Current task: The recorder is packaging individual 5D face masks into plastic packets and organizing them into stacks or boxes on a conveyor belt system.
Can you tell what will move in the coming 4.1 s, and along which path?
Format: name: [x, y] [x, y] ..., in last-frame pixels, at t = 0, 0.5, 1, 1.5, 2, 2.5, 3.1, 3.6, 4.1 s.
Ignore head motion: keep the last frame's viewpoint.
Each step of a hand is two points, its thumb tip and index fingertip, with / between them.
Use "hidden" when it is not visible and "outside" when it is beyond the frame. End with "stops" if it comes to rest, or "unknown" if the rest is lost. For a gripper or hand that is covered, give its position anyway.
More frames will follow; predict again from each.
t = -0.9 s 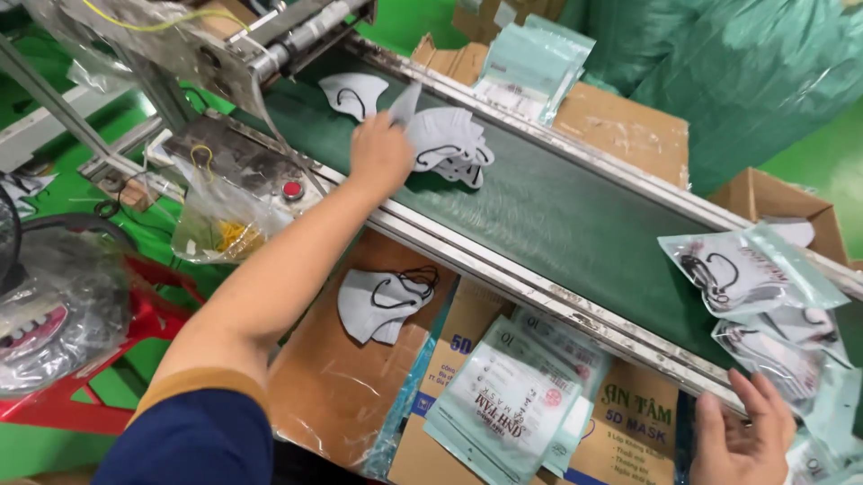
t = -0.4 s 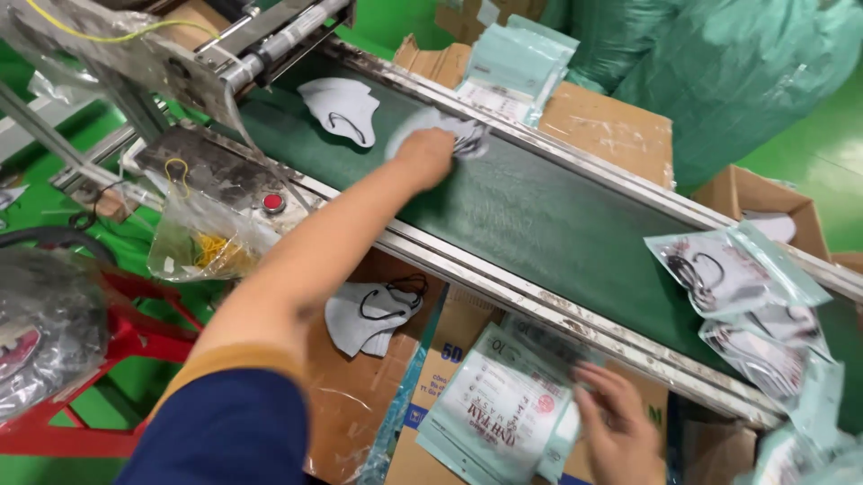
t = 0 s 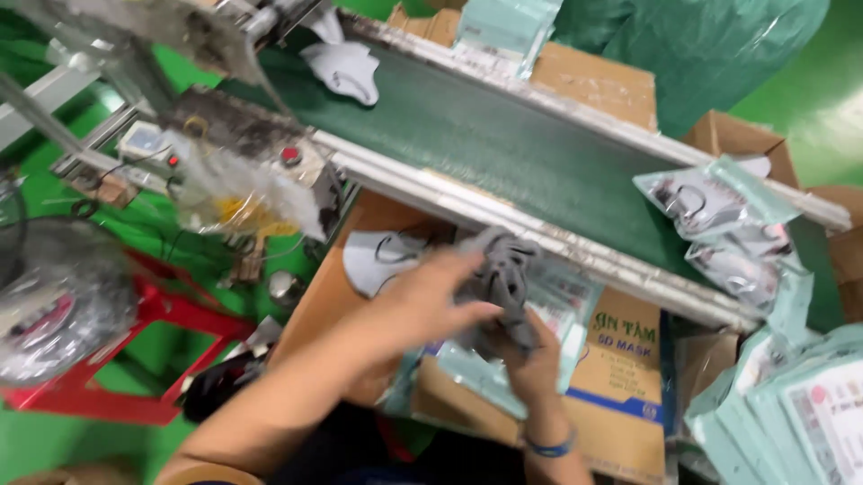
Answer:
stack of grey face masks with black ear loops: [502, 283] [423, 344] [397, 325] [396, 350] [406, 355] [406, 359] [436, 383] [463, 437] [469, 439]
left hand: [490, 315]/[472, 251] [393, 388]/[387, 272] [382, 372]/[377, 294] [387, 382]/[390, 311] [387, 361]/[394, 330] [401, 366]/[396, 311] [413, 393]/[431, 362] [446, 424]/[460, 408] [449, 425]/[469, 403]
right hand: [491, 335]/[496, 315] [445, 344]/[448, 321] [399, 367]/[412, 319] [408, 380]/[408, 340] [419, 380]/[432, 310] [414, 367]/[407, 340] [429, 400]/[427, 383] [501, 363]/[507, 344] [505, 353]/[496, 330]

